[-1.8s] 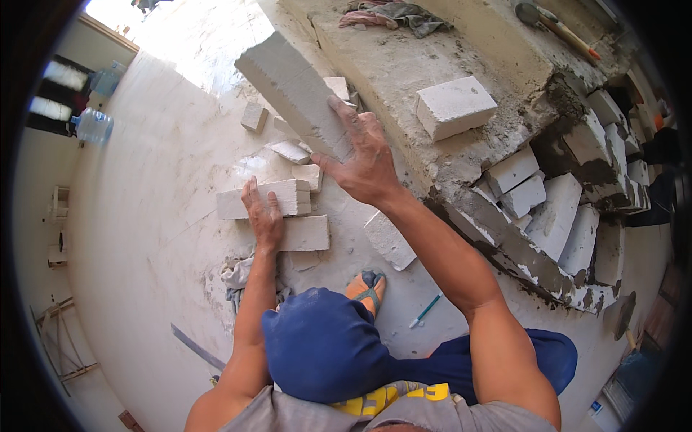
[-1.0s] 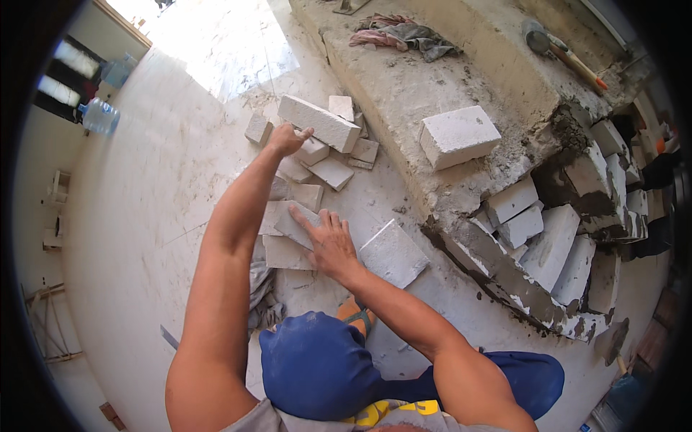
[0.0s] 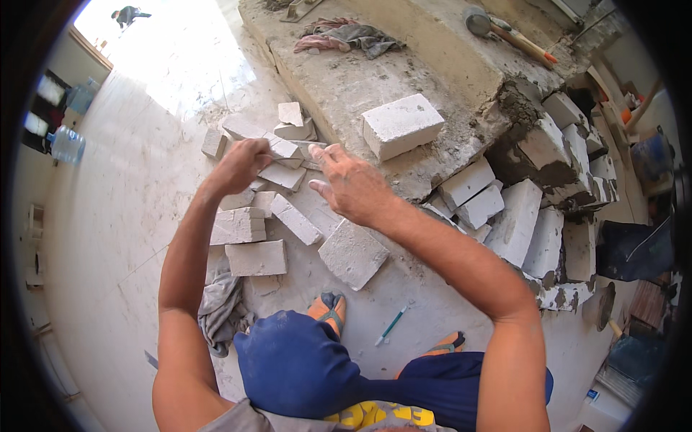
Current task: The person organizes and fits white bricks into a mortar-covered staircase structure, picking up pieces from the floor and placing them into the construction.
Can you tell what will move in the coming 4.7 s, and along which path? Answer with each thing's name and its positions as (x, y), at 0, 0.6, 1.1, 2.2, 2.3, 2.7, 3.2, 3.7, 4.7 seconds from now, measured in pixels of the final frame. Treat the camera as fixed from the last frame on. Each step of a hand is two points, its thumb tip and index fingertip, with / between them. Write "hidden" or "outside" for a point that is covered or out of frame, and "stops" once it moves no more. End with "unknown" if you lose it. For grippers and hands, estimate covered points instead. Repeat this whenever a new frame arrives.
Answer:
short white brick: hidden hidden hidden (203, 157) (208, 156) (405, 229) (569, 239) (557, 232) (557, 232)
small white brick chunk: hidden hidden hidden hidden hidden hidden (225, 179) (192, 173) (565, 256)
left hand: (267, 159)/(263, 161) (251, 172)/(227, 146) (229, 169)/(231, 143) (202, 173)/(191, 165) (206, 170)/(199, 164) (406, 244)/(395, 204) (222, 181)/(204, 169) (194, 172)/(174, 160) (369, 150)/(366, 131)
right hand: (315, 183)/(318, 152) (586, 267)/(583, 251) (633, 329)/(634, 324) (483, 248)/(489, 234) (438, 246)/(447, 215) (424, 267)/(438, 205) (564, 246)/(579, 240) (576, 232)/(584, 231) (573, 241)/(585, 249)

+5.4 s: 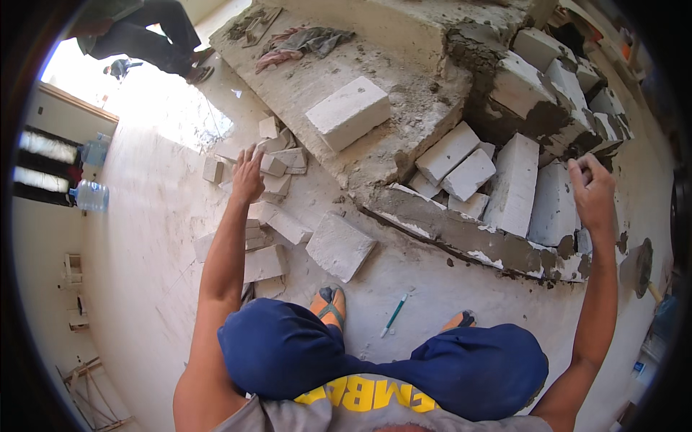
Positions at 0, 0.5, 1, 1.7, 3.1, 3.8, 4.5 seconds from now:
long flat white brick: (259, 162) (229, 159) (307, 223) (337, 259) stops
flat white brick offcut: (269, 127) (269, 127) (269, 127) (270, 124) (253, 160) (500, 124) (479, 157)
jagged thin white brick shard: hidden hidden (270, 165) hidden (296, 233) (468, 174) (435, 184)
rectangular white brick piece: hidden hidden hidden (285, 185) (240, 186) (245, 191) (249, 189)
left hand: (261, 178)/(261, 148) (200, 145)/(197, 145) (233, 168)/(223, 178) (288, 210)/(277, 168) (250, 207)/(245, 177) (255, 203)/(244, 171) (253, 204)/(243, 171)
right hand: (570, 163)/(579, 173) (318, 214)/(304, 153) (332, 264)/(318, 210) (279, 152)/(264, 128) (266, 186)/(264, 143) (500, 140)/(518, 120) (481, 149)/(478, 135)

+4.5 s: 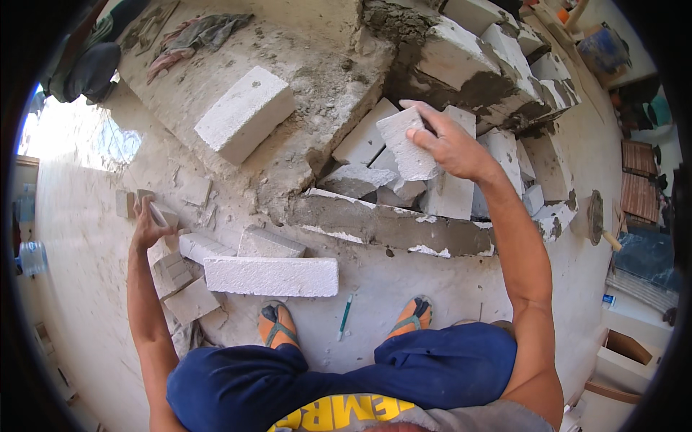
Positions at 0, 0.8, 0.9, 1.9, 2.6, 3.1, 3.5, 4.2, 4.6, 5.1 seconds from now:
flat white brick offcut: (408, 144) (357, 188) stops
jagged thin white brick shard: (358, 179) (359, 172) (357, 172) (361, 161) (361, 146) (410, 116) (416, 115) (425, 131) stops
rectangular white brick piece: (163, 217) (162, 217) (162, 218) (161, 218) (162, 216) (160, 217) (163, 216) (150, 205) (136, 193) (314, 219)
left hand: (171, 232)/(153, 199) (169, 232)/(152, 199) (169, 232)/(152, 199) (168, 233)/(151, 199) (170, 231)/(153, 197) (169, 231)/(151, 199) (170, 230)/(153, 197) (160, 212)/(146, 200) (109, 201)/(130, 211) (138, 214)/(181, 214)
right hand: (409, 132)/(403, 114) (396, 183)/(361, 171) (398, 183)/(361, 171) (401, 134)/(393, 132) (378, 143)/(378, 132) (407, 141)/(414, 119) (424, 133)/(423, 131) (404, 177)/(402, 176) (339, 191)/(336, 159) (322, 263)/(318, 163)

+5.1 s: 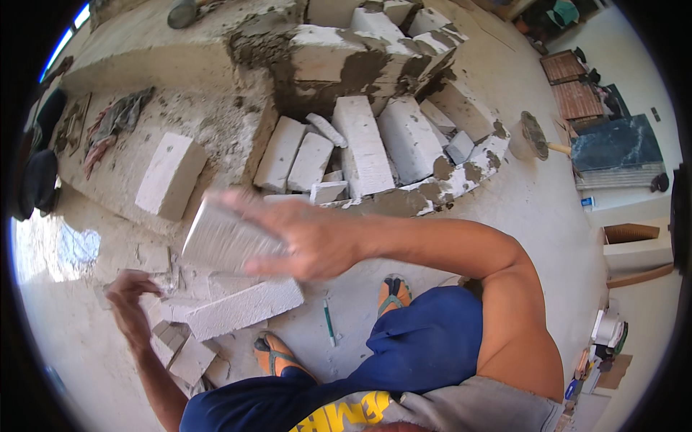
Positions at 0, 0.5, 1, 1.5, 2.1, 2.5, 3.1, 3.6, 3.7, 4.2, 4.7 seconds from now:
rectangular white brick piece: (230, 238) (405, 145) (394, 165) stops
squarish white brick piece: hidden (114, 294) (90, 307) (317, 163) (390, 134) hidden hidden hidden hidden hidden hidden
small white brick fragment: (155, 259) (155, 259) (155, 259) (155, 259) (155, 259) (147, 263) (133, 270) (106, 288) (105, 284) (144, 279) (440, 135)
small grey-white brick block: (103, 298) (103, 298) (103, 298) (103, 298) (103, 298) (103, 298) (103, 298) (115, 296) (114, 288) (164, 292) (431, 172)
left hand: (112, 290)/(147, 282) (120, 289)/(105, 289) (88, 311)/(74, 306) (290, 173)/(248, 113) (128, 249)/(119, 231) (114, 292)/(113, 283) (152, 264)/(132, 267) (107, 285)/(102, 296) (114, 285)/(104, 289) (142, 275)/(136, 242) (392, 128)/(380, 125)
right hand: (252, 271)/(215, 192) (407, 144)/(421, 129) (410, 105)/(415, 107) (335, 187)/(323, 116) (396, 123)/(401, 113) (412, 100)/(416, 90) (271, 280)/(264, 271) (297, 309)/(285, 299) (302, 301)/(291, 289) (241, 294)/(227, 242) (429, 144)/(391, 133)

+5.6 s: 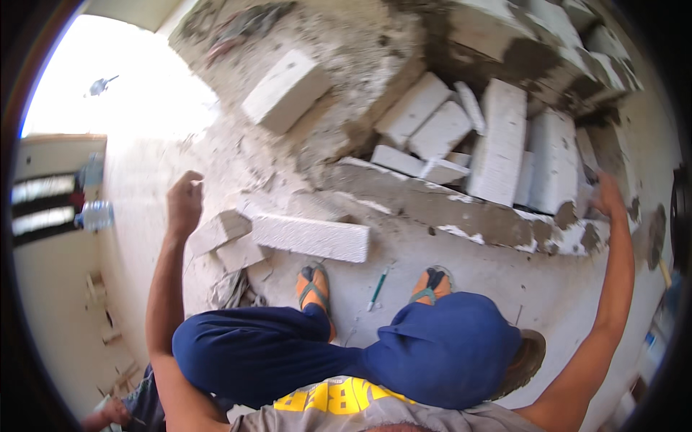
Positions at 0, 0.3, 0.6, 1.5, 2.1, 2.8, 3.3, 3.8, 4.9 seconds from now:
long narrow white brick: (257, 206) (257, 206) (257, 206) (234, 219) hidden hidden (349, 182) (526, 149) (584, 157)
long flat white brick: (311, 238) (311, 238) (298, 238) (220, 187) (250, 211) (190, 223) (296, 191) (472, 155) (342, 131)
broken white brick chunk: hidden hidden hidden hidden hidden (487, 192) (568, 137) stops
left hand: (192, 188)/(192, 188) (220, 244)/(208, 221) (240, 240)/(228, 202) (192, 218)/(227, 192) (226, 218)/(248, 205) (182, 235)/(184, 221) (284, 210)/(308, 176) (506, 155)/(501, 142) (343, 104)/(395, 109)
right hand: (584, 198)/(591, 171) (576, 149)/(582, 131) (333, 269)/(297, 234) (249, 243)/(207, 208) (277, 252)/(242, 219) (488, 192)/(492, 162) (579, 120)/(583, 133) (550, 179)/(529, 159) (589, 173)/(598, 169)

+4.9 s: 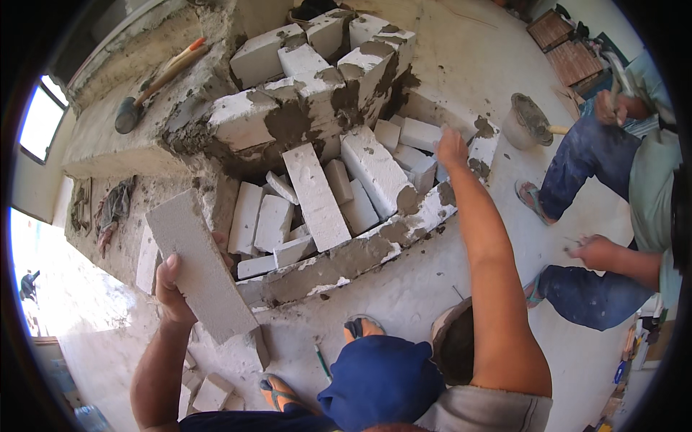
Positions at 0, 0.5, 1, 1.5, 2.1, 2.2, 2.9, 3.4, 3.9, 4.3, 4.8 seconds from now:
long flat white brick: (202, 267) (177, 290) (165, 373) (167, 377) (174, 371) (173, 376) (179, 387) (123, 356) outside outside outside
wide square white slab: (251, 350) (251, 350) (241, 345) (179, 356) (152, 346) (172, 345) (208, 354) stops
square white brick end: hidden hidden hidden hidden hidden (147, 353) (146, 352) (79, 298) (219, 243) (266, 52) (267, 110)
left hand: (172, 259)/(214, 236) (135, 271)/(185, 258) (144, 379)/(152, 358) (150, 381)/(156, 359) (154, 368)/(154, 354) (151, 374)/(154, 361) (143, 371)/(157, 351) (100, 345)/(111, 324) outside outside outside
right hand: (435, 142)/(441, 132) (413, 103)/(421, 106) (261, 369)/(227, 349) (198, 384)/(147, 352) (178, 374)/(137, 342) (193, 373)/(159, 335) (145, 365)/(132, 332) (68, 298)/(81, 278) (197, 214)/(221, 222) (257, 57)/(269, 32) (273, 89)/(275, 88)

